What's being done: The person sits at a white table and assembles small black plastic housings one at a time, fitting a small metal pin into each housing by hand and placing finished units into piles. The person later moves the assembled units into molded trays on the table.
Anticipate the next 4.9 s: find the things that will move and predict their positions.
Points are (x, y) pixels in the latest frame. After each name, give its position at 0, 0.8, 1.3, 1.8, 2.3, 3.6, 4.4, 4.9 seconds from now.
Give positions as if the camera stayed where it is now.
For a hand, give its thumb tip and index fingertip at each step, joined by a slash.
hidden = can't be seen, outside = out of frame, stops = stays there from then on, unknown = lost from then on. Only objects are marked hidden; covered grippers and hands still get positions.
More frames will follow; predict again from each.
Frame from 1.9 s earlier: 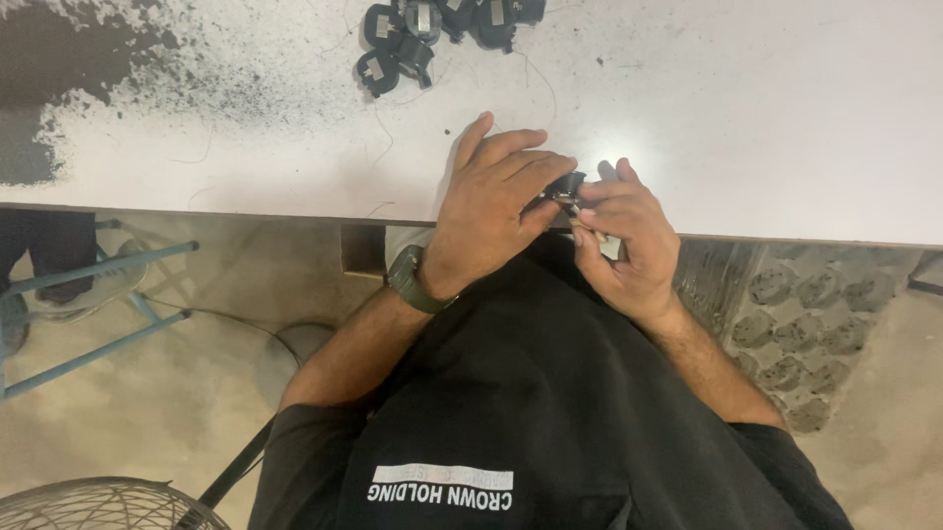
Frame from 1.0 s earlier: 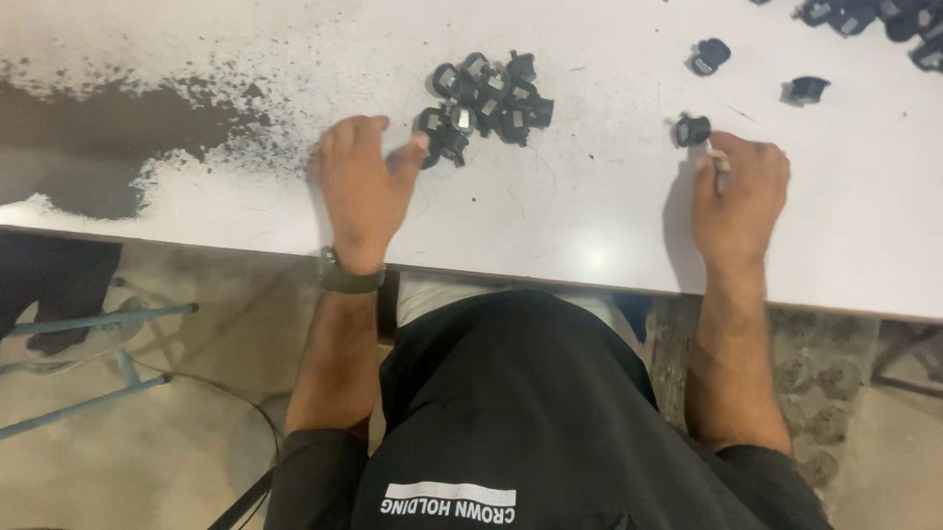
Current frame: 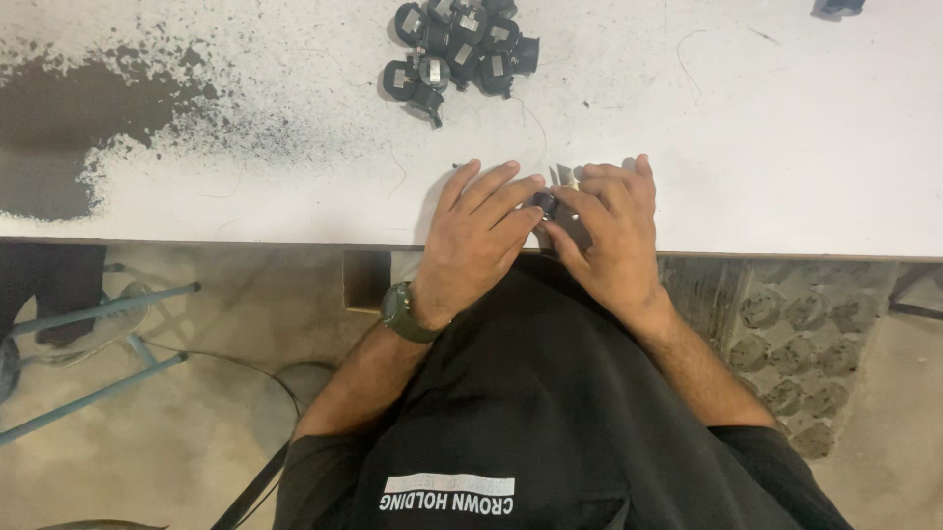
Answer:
black plastic housing: (547, 205) (558, 212) (558, 215) (555, 211) (558, 212) (556, 221) (560, 229) (551, 227)
small blade with taped handle: (567, 178) (580, 246) (580, 246) (574, 244) (567, 239) (599, 182) (617, 185) (600, 188)
left hand: (527, 222)/(540, 204) (538, 236)/(541, 221) (549, 233)/(549, 220) (538, 227)/(537, 219) (535, 230)/(538, 219) (549, 241)/(557, 202) (542, 228)/(540, 221) (551, 235)/(555, 223)
right hand: (550, 233)/(558, 189) (569, 244)/(575, 235) (571, 244)/(575, 238) (571, 246)/(579, 244) (568, 236)/(568, 237) (580, 236)/(588, 200) (595, 240)/(598, 202) (578, 239)/(585, 205)

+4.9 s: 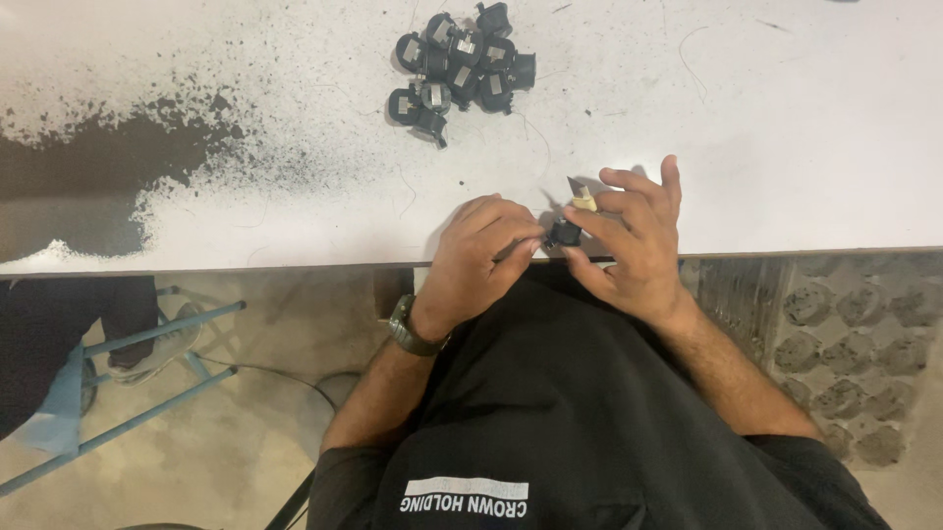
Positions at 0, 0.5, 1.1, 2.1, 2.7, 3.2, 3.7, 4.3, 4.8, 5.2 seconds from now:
black plastic housing: (564, 231) (561, 226) (561, 229) (546, 225) stops
small blade with taped handle: (582, 197) (584, 197) (579, 200) (577, 191) (567, 258) (569, 263) (568, 264) (567, 264) (578, 264) (583, 228)
left hand: (535, 244)/(537, 233) (534, 238)/(532, 227) (553, 238)/(553, 225) (520, 236)/(519, 214) (521, 238)/(516, 228) stops
right hand: (567, 246)/(567, 214) (556, 244)/(573, 212) (557, 249)/(570, 217) (557, 241)/(562, 212) (558, 257)/(562, 249) (560, 257)/(561, 250) (559, 257)/(560, 250) (560, 257)/(558, 250) (565, 263)/(566, 250) (582, 246)/(578, 238)

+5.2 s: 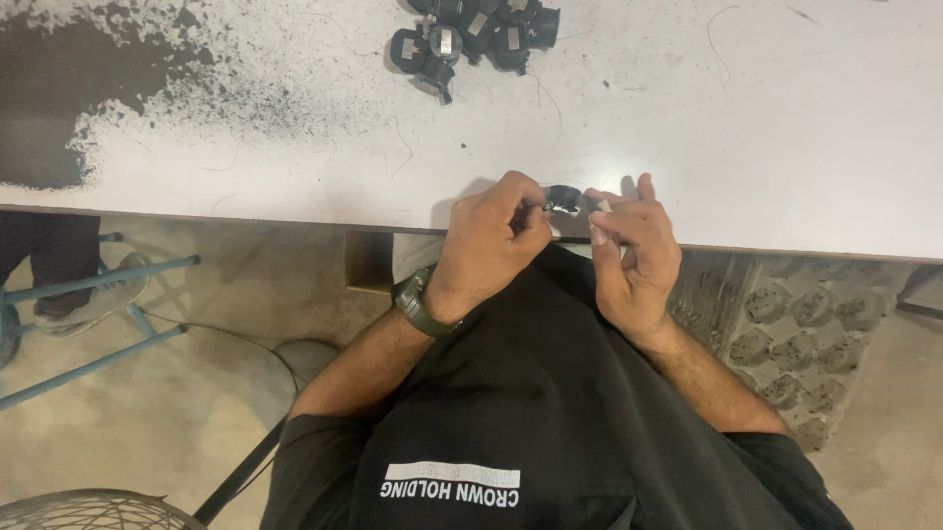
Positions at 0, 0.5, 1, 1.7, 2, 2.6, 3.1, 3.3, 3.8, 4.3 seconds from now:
small blade with taped handle: (603, 208) (596, 166) (594, 233) (587, 235) (590, 233) (589, 230) (586, 232) (586, 233) (590, 234) (576, 220)
left hand: (538, 209)/(535, 197) (545, 210)/(550, 164) (562, 219)/(566, 171) stops
right hand: (599, 227)/(597, 219) (569, 220)/(583, 183) (587, 234)/(603, 225) (578, 230)/(590, 223) (580, 230)/(589, 220) (584, 237)/(598, 226) (581, 235)/(589, 228) (580, 232)/(586, 225) (585, 238)/(594, 228) (576, 233)/(586, 226)

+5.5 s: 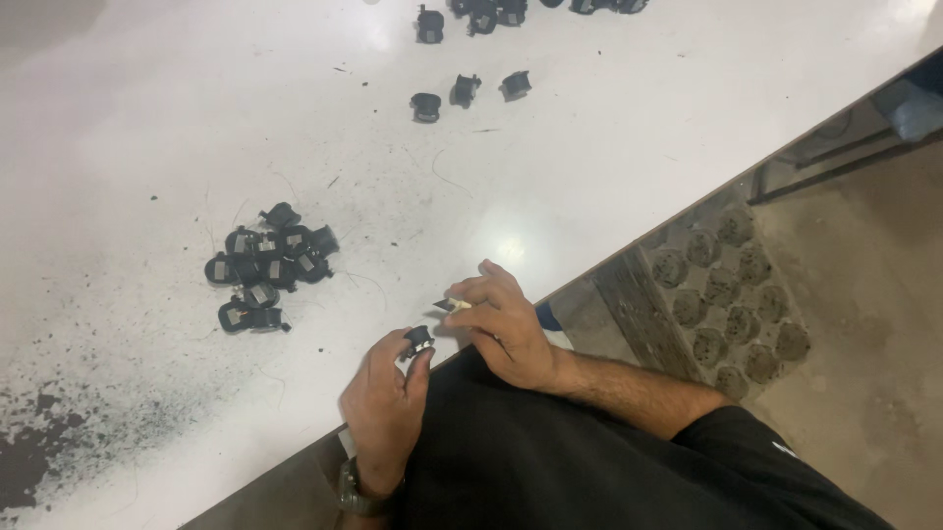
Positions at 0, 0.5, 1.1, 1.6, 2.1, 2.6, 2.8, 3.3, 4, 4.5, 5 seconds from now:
black plastic housing: (417, 340) (427, 338) (421, 340) (423, 351) (511, 113) hidden hidden hidden hidden hidden hidden
black plastic housing: (267, 318) (267, 318) (267, 318) (267, 318) (267, 318) (262, 320) (251, 337) (399, 351) (418, 344) stops
small blade with taped handle: (454, 306) (434, 306) (431, 312) (429, 320) (541, 168) (360, 430) (420, 337) (412, 319) (422, 327) (430, 333) (435, 363)
left hand: (427, 353)/(405, 333) (418, 356)/(411, 337) (384, 363)/(374, 352) (396, 364)/(386, 354) (270, 408)/(253, 404) (251, 362)/(257, 317) (259, 356)/(248, 330) (394, 376)/(373, 354) (393, 378)/(388, 357) (398, 382)/(383, 374) (396, 384)/(384, 376)
right hand: (467, 327)/(448, 321) (440, 351)/(433, 321) (433, 352)/(431, 325) (440, 358)/(427, 334) (541, 196)/(537, 190) (383, 457)/(371, 448) (433, 357)/(429, 354) (427, 369)/(410, 336) (423, 361)/(421, 342) (436, 353)/(422, 346) (432, 365)/(428, 366)

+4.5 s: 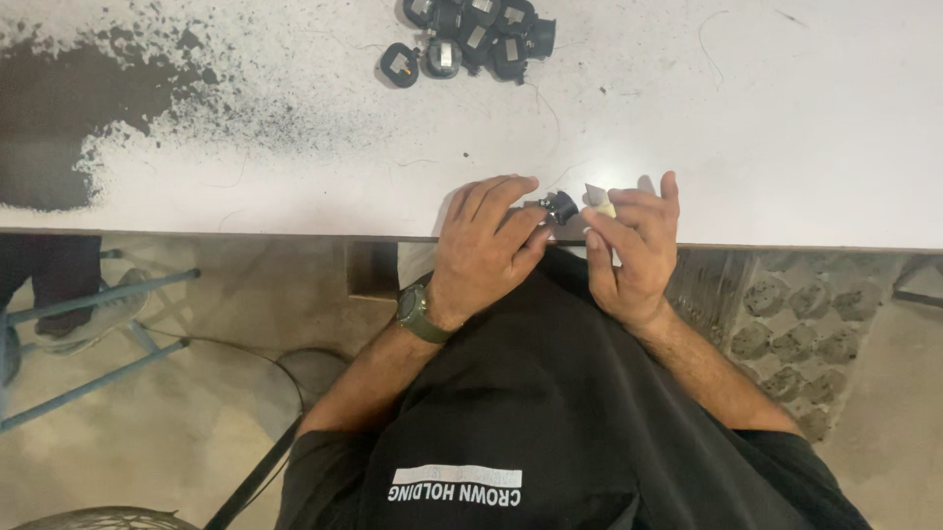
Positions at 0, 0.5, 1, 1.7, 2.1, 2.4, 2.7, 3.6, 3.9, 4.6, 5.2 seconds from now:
small blade with taped handle: (600, 203) (579, 236) (579, 239) (577, 239) (570, 238) (571, 240) (569, 240) (587, 161) (586, 173) stops
left hand: (544, 230)/(539, 213) (538, 232)/(539, 215) (549, 234)/(554, 222) (543, 222)/(542, 214) (535, 229)/(536, 220) (534, 226)/(535, 219) (533, 227)/(536, 219) (541, 208)/(530, 195) (549, 198)/(542, 194) (551, 211)/(555, 188) (533, 214)/(538, 203)
right hand: (586, 227)/(588, 211) (569, 237)/(577, 234) (568, 240)/(577, 237) (570, 243)/(583, 240) (566, 239)/(572, 236) (567, 238)/(573, 238) (566, 233)/(569, 237) (559, 221)/(571, 178) (561, 221)/(575, 191) (556, 216)/(579, 192) (555, 221)/(581, 197)

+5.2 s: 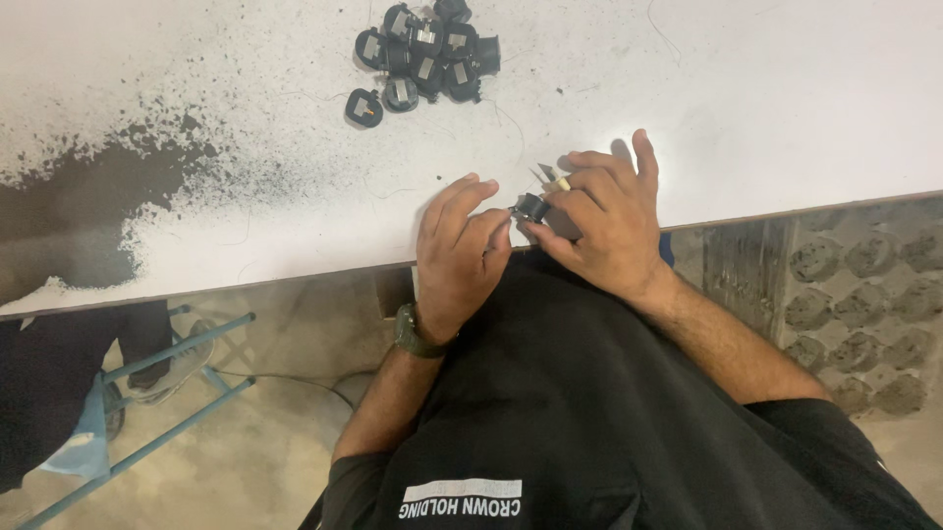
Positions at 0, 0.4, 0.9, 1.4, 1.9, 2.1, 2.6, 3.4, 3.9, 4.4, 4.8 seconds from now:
black plastic housing: (530, 209) (531, 209) (531, 214) (525, 214) (519, 214) (519, 216) (519, 215) (545, 190) outside hidden hidden
black plastic housing: (461, 79) (461, 79) (461, 79) (461, 79) (461, 79) (461, 79) (461, 79) (461, 79) (461, 79) (458, 77) (489, 153)
small blade with taped handle: (556, 180) (555, 181) (551, 183) (550, 183) (569, 175) (555, 238) (549, 247) (563, 233) (698, 118) (687, 113) (680, 117)
left hand: (503, 226)/(502, 216) (505, 231)/(508, 218) (512, 210)/(511, 202) (497, 227)/(495, 219) (498, 230)/(491, 223) (499, 233)/(489, 225) (496, 234)/(486, 232) (493, 239)/(485, 237) (496, 237)/(488, 235) (469, 147)/(444, 94) (494, 161)/(481, 142)
right hand: (532, 227)/(551, 200) (532, 227)/(551, 199) (534, 231)/(546, 201) (532, 232)/(544, 203) (556, 209)/(550, 197) (551, 239)/(555, 223) (540, 237)/(544, 233) (551, 219)/(548, 212) (694, 135)/(715, 113) (698, 136)/(695, 127) (686, 143)/(679, 136)

